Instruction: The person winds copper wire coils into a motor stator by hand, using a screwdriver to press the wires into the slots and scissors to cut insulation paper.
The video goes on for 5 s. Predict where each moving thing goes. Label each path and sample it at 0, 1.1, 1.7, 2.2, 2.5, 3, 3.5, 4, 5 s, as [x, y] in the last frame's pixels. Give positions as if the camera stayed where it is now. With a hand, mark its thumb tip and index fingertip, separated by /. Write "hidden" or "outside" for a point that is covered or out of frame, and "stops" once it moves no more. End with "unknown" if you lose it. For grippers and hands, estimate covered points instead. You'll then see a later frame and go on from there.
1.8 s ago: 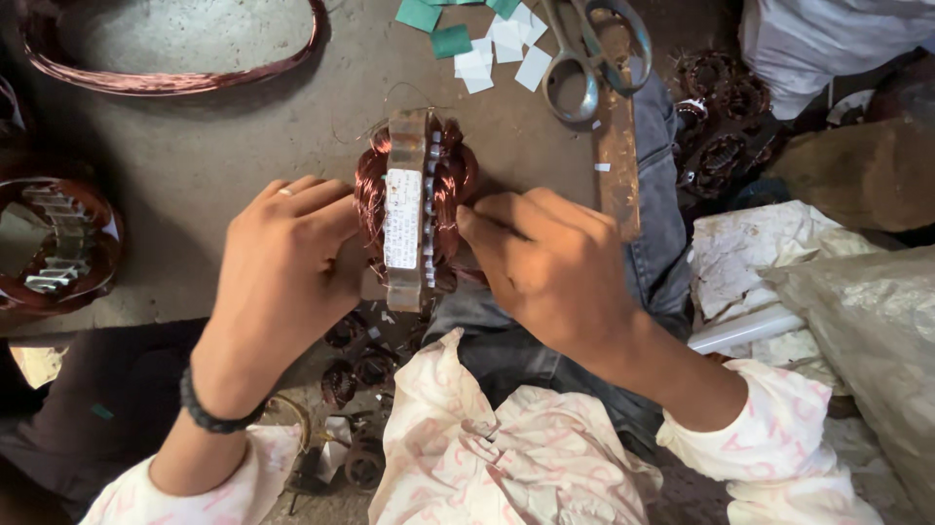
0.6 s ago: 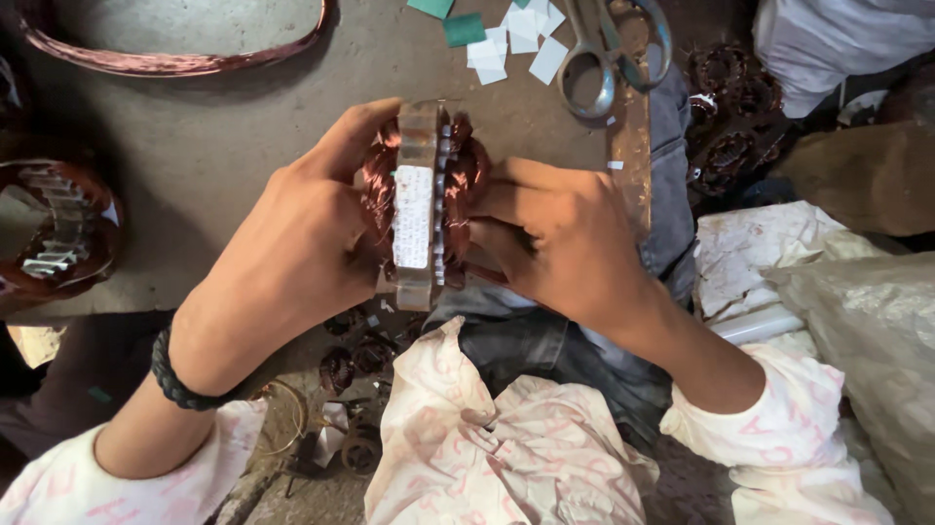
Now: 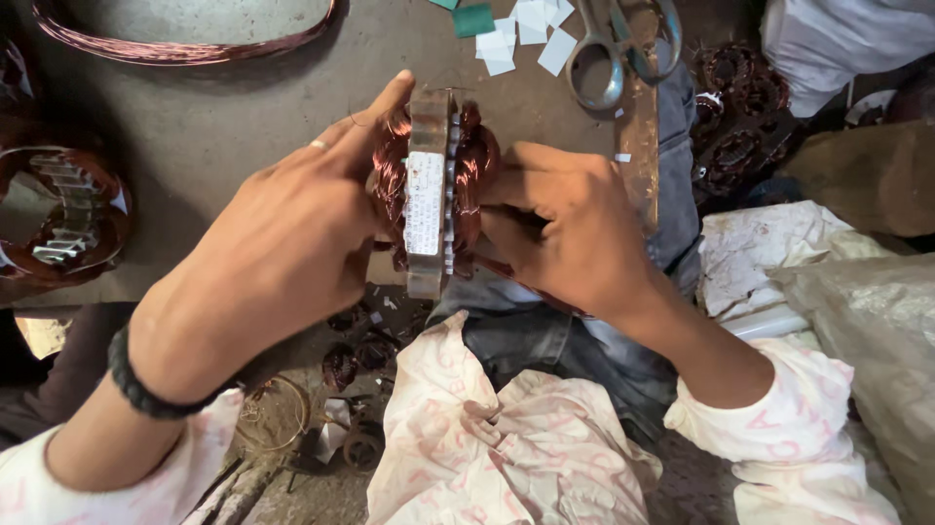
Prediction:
motor stator with copper windings: [431, 191] [434, 171] [368, 244] [376, 237] [384, 240] [384, 242] [388, 239] [391, 245] [422, 232]
copper wire coil loop: [497, 268] [552, 247] [553, 285] [561, 274] [561, 282] [559, 283] [556, 281] [552, 284] [497, 318]
small white insulation paper piece: [500, 58] [535, 146] [569, 217] [560, 265] [580, 264] [560, 263] [557, 260] [558, 269] hidden
left hand: [348, 257]/[376, 243] [450, 215]/[381, 234] [366, 334]/[389, 250] [379, 320]/[392, 245] [392, 338]/[393, 227] [388, 340]/[398, 245] [401, 343]/[393, 223] [402, 341]/[398, 244] [434, 314]/[428, 233]
right hand: [479, 215]/[470, 193] [543, 186]/[532, 139] [564, 248]/[569, 210] [577, 267]/[572, 247] [596, 260]/[597, 238] [584, 261]/[569, 250] [588, 261]/[578, 254] [591, 260]/[581, 248] [479, 250]/[480, 235]

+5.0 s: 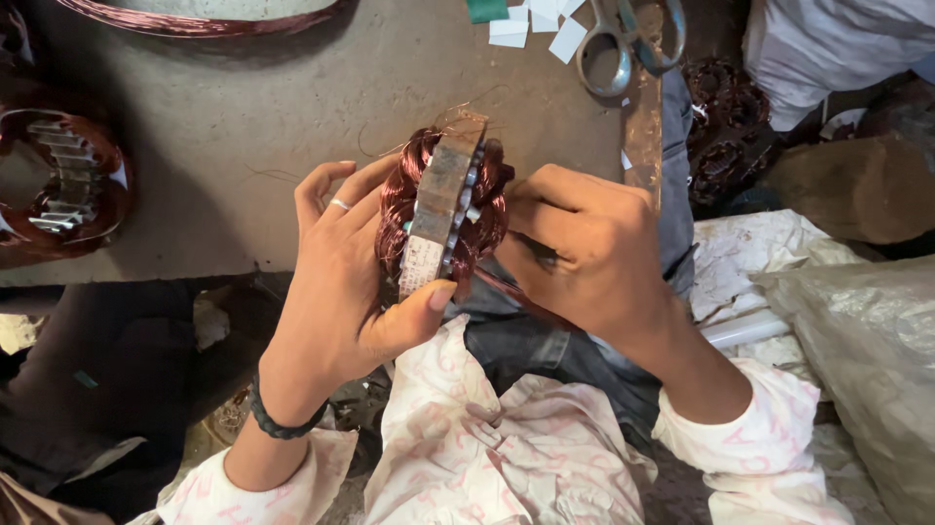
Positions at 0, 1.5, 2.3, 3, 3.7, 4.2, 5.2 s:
copper wire coil loop: [519, 296] [519, 294] [519, 289] [506, 283] stops
left hand: [455, 290]/[448, 209] [454, 285]/[450, 205] [461, 289]/[456, 212] [457, 293]/[455, 226] [452, 287]/[450, 266] [448, 293]/[448, 268] [465, 286]/[455, 262]

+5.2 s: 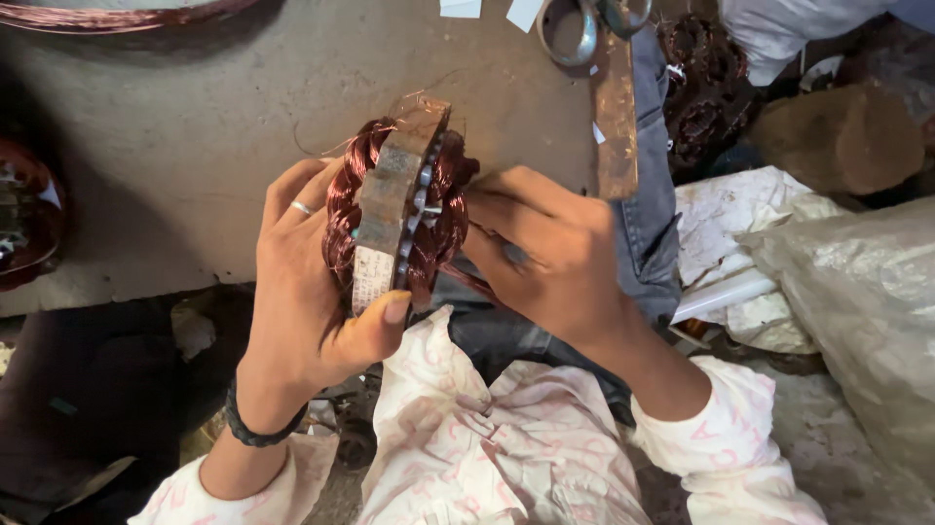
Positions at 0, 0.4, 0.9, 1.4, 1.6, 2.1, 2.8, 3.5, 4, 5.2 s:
motor stator with copper windings: [397, 207] [383, 198] [399, 204] [389, 195] [387, 198] [410, 196] [393, 191] [413, 203] [400, 204] [376, 218]
copper wire coil loop: [467, 280] [463, 272] [489, 290] [502, 292] [501, 295] [465, 266] [505, 266] [535, 256] [534, 262] [526, 269]
small white insulation paper piece: [460, 7] [460, 7] [460, 7] [460, 7] [460, 7] [460, 7] [460, 7] [460, 7] [513, 91] [568, 233]
left hand: [416, 292]/[413, 263] [405, 295]/[410, 262] [420, 289]/[407, 242] [396, 286]/[363, 159] [399, 288]/[369, 163] [423, 279]/[385, 162] [416, 286]/[389, 163] [429, 287]/[411, 184] [413, 296]/[408, 192] [378, 311]/[397, 216]
right hand: [462, 217]/[459, 197] [462, 212]/[457, 195] [461, 212]/[462, 196] [460, 180]/[488, 158] [462, 183]/[481, 164] [466, 209]/[468, 188] [511, 229]/[536, 230] [575, 89]/[570, 43] [519, 129]/[518, 88] [586, 241]/[585, 218]

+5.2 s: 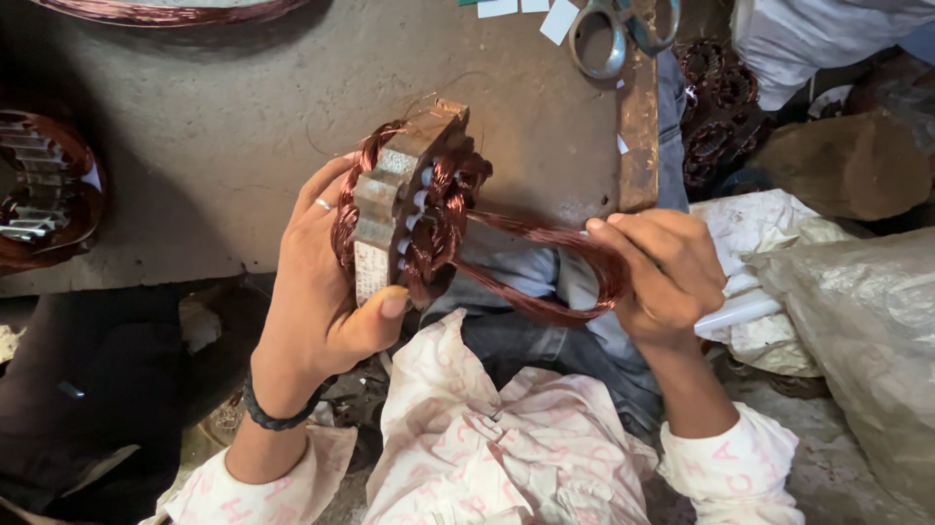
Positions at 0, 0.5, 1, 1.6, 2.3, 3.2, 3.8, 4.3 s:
motor stator with copper windings: [406, 207] [427, 201] [432, 202] [439, 202] [427, 198] [410, 184] [427, 178] [454, 162]
copper wire coil loop: [544, 267] [498, 276] hidden hidden [490, 273] [528, 283] [485, 267] [492, 277]
left hand: [408, 296]/[424, 208] [439, 280]/[430, 189] [444, 282]/[435, 192] [451, 281]/[432, 182] [439, 280]/[435, 191] [425, 267]/[426, 236] [447, 252]/[440, 200] [480, 161]/[404, 37]
right hand: [603, 241]/[603, 218] [517, 220]/[523, 213] [482, 231]/[485, 213] [485, 238]/[474, 215] [487, 213]/[488, 197] [476, 181]/[512, 136] [493, 222]/[484, 198] [498, 235]/[475, 211]

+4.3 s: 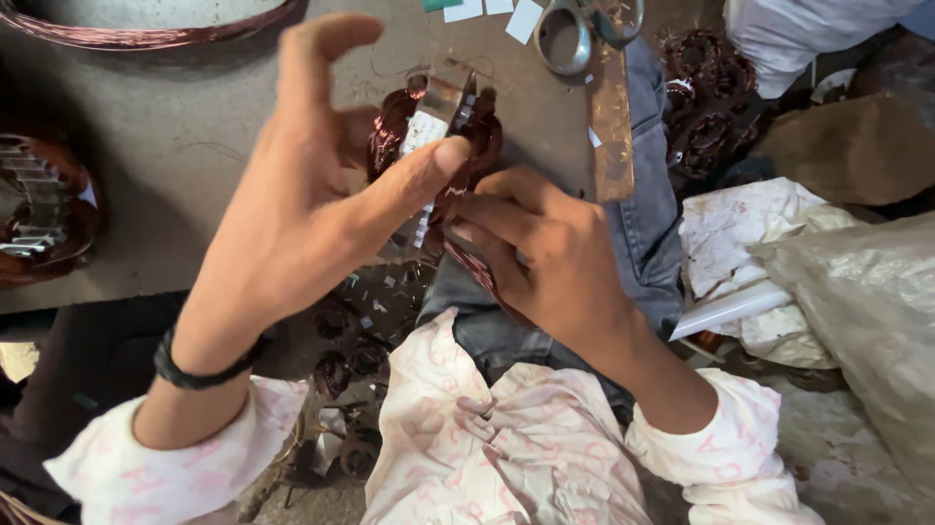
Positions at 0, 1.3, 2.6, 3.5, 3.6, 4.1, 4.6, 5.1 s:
motor stator with copper windings: [432, 157] [350, 126] [406, 173] [388, 172] [381, 175] stops
copper wire coil loop: [475, 270] [466, 230] [584, 187] [574, 176] [576, 177] [535, 228] [498, 213] [462, 204]
left hand: [447, 152]/[370, 34] [338, 74]/[305, 21] [270, 153]/[207, 82] [368, 142]/[391, 25] [282, 125]/[253, 18] [504, 328]/[507, 301] [490, 250]/[520, 229] [529, 356]/[457, 319]
right hand: [479, 228]/[455, 204] [551, 239]/[502, 216] [737, 190]/[703, 237] [750, 185]/[693, 216] [751, 207]/[682, 233] [604, 350]/[602, 326] [447, 202]/[468, 103] [447, 235]/[433, 97]

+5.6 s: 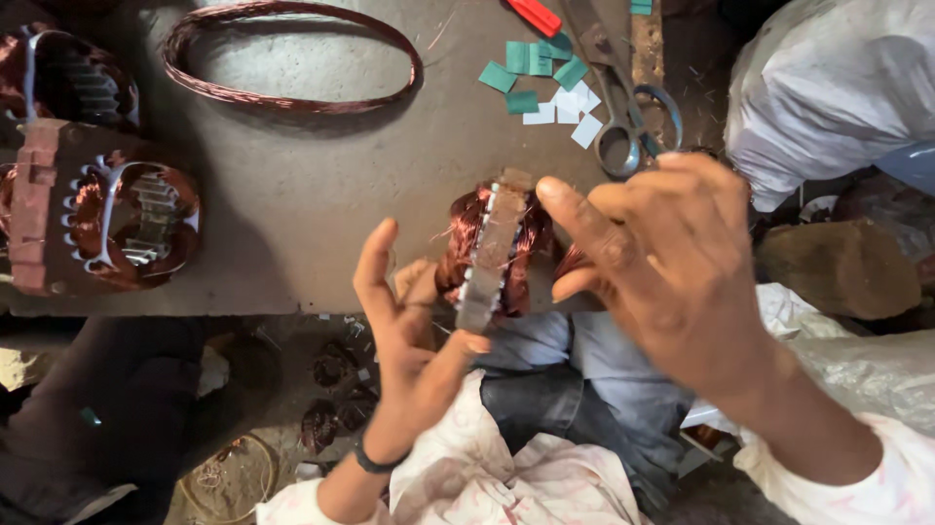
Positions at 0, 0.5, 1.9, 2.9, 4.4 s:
copper wire coil loop: [574, 267] hidden [597, 283] [598, 256] [590, 254]
left hand: [494, 333]/[386, 225] [392, 250]/[420, 250] [478, 291]/[496, 286] [468, 264]/[481, 244] [469, 270]/[473, 244]
right hand: [544, 289]/[551, 188] [551, 262]/[539, 211] [591, 342]/[596, 352] [573, 272]/[599, 282] [546, 275]/[550, 270]

